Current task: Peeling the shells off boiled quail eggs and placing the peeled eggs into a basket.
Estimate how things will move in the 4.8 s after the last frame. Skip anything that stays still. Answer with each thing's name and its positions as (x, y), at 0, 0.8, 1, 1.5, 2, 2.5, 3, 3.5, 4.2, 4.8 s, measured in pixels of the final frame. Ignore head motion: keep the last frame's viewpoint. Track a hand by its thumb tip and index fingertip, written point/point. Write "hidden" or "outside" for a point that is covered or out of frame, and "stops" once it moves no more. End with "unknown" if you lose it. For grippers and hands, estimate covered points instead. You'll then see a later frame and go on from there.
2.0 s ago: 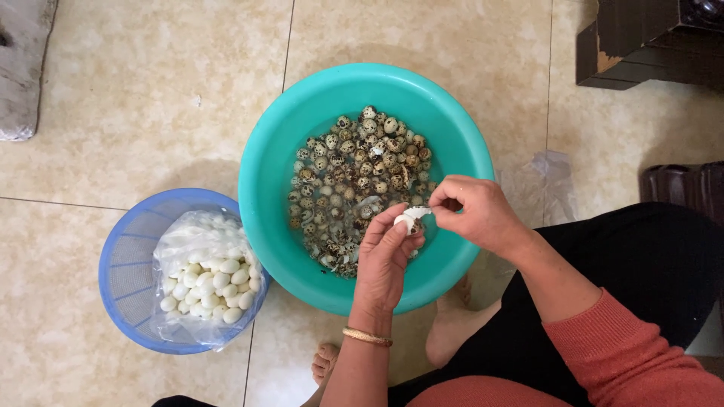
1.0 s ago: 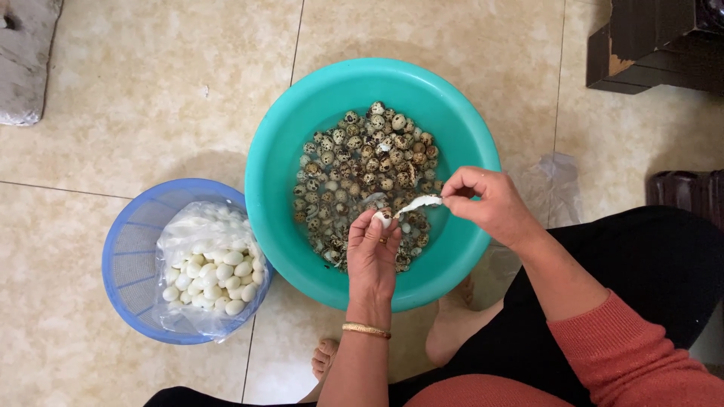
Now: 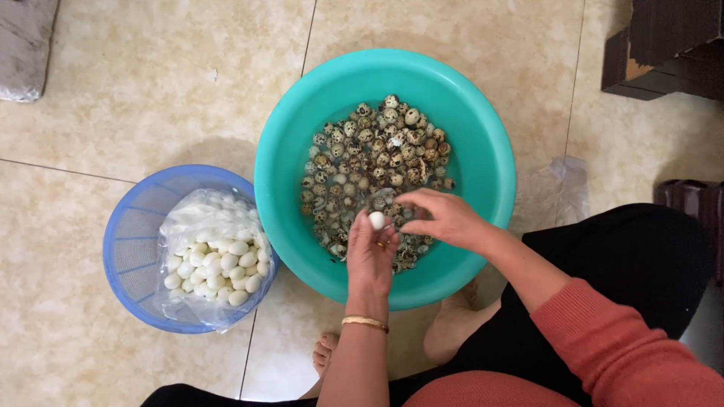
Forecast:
quail egg: (377, 220) (424, 194) (434, 189) (399, 182) hidden hidden hidden hidden hidden hidden
left hand: (359, 218)/(365, 211) (412, 235)/(408, 232) (424, 230)/(423, 232) (422, 229)/(423, 227) (420, 217)/(423, 211) (404, 202)/(397, 200) (382, 213)/(385, 212) (381, 211)/(378, 210) (395, 215)/(393, 207) (388, 212)/(391, 201)
right hand: (402, 227)/(397, 203) (432, 219)/(431, 217) (434, 198)/(435, 187) (398, 189)/(393, 179) (265, 202)/(256, 191) (425, 199)/(430, 208) (400, 218)/(395, 217) (403, 210)/(400, 214) (415, 214)/(417, 216) (422, 205)/(422, 205)

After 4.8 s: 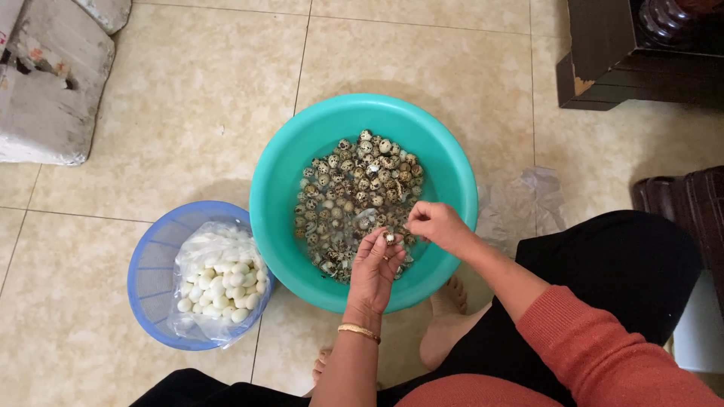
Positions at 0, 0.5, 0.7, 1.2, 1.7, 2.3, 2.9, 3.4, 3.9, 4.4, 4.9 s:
left hand: (380, 238)/(384, 228) (383, 238)/(386, 234) (387, 240)/(386, 237) (391, 238)/(388, 229) (380, 236)/(389, 228) (388, 239)/(388, 235) (391, 237)/(393, 228) stops
right hand: (412, 229)/(412, 229) (403, 234)/(399, 235) (403, 236)/(402, 238) (409, 243)/(406, 243) (414, 230)/(421, 234) (405, 234)/(407, 240) (414, 236)/(411, 236) (421, 231)/(414, 225) (412, 234)/(408, 236) (412, 229)/(416, 238) (409, 243)/(409, 243)

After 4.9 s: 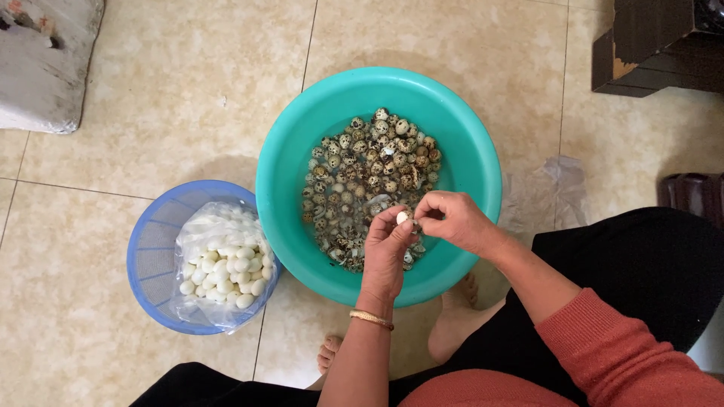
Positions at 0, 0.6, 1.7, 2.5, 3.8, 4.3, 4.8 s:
right hand: (423, 225)/(422, 225) (419, 218)/(416, 218) (426, 216)/(420, 216) (422, 222)/(421, 224) (427, 214)/(426, 222) stops

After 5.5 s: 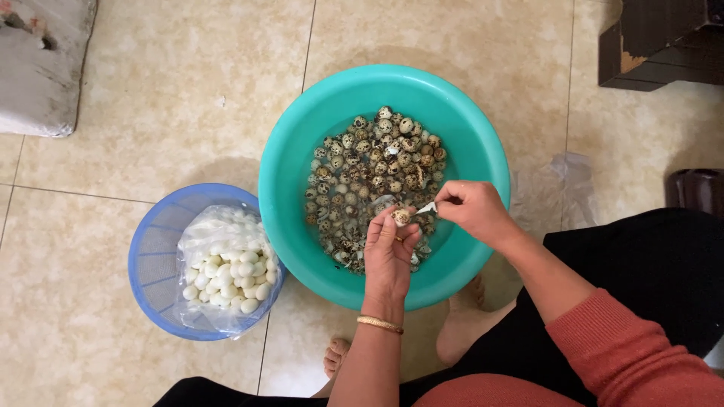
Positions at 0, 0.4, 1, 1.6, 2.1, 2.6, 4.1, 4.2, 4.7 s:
strip of eggshell: (427, 208) (435, 196) (448, 178) (462, 166) hidden hidden hidden hidden hidden
strip of eggshell: hidden hidden hidden hidden hidden hidden (422, 204) (420, 204) (439, 191)
left hand: (386, 218)/(394, 210) (380, 219)/(385, 214) (391, 220)/(393, 211) (379, 226)/(380, 216) (399, 225)/(400, 214) (405, 227)/(386, 202) (414, 227)/(402, 203) (413, 225)/(400, 202) (401, 225)/(388, 205)
right hand: (441, 206)/(441, 211) (447, 194)/(444, 197) (467, 175)/(463, 175) (478, 167)/(472, 172) (411, 221)/(408, 219) (416, 218)/(416, 221) (436, 193)/(435, 199) (435, 194)/(435, 201) (447, 185)/(447, 186)

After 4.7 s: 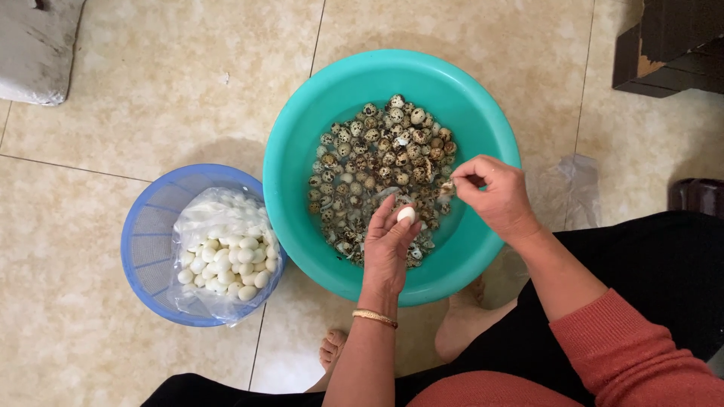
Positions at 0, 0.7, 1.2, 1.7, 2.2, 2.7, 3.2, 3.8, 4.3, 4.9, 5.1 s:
quail egg: (406, 215) (222, 232) hidden hidden hidden hidden hidden hidden hidden hidden hidden
left hand: (406, 219)/(392, 197) (227, 227)/(211, 226) (231, 244)/(217, 237) (377, 215)/(373, 201) (376, 216)/(372, 206) (367, 214)/(363, 204) (364, 210)/(362, 200) (405, 216)/(402, 213) (410, 212)/(412, 219) (411, 212)/(412, 216) (408, 211)/(411, 210)
right hand: (457, 180)/(456, 181) (424, 225)/(428, 227) (438, 206)/(438, 208) (422, 228)/(420, 223) (437, 245)/(437, 245) (424, 220)/(424, 223) (423, 231)/(422, 227) (428, 219)/(416, 215) (431, 210)/(417, 196) (423, 211)/(415, 208) (429, 212)/(418, 197)

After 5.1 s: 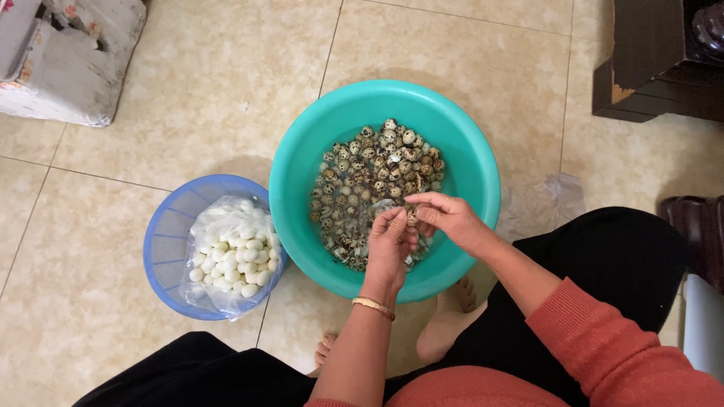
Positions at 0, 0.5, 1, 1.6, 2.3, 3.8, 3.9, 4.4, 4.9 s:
right hand: (419, 211)/(410, 200) (413, 211)/(405, 205) (417, 206)/(409, 201) (412, 213)/(406, 207) (425, 209)/(421, 205) (432, 206)/(432, 208) (437, 206)/(437, 207) (429, 209)/(427, 216) (430, 205)/(432, 216)

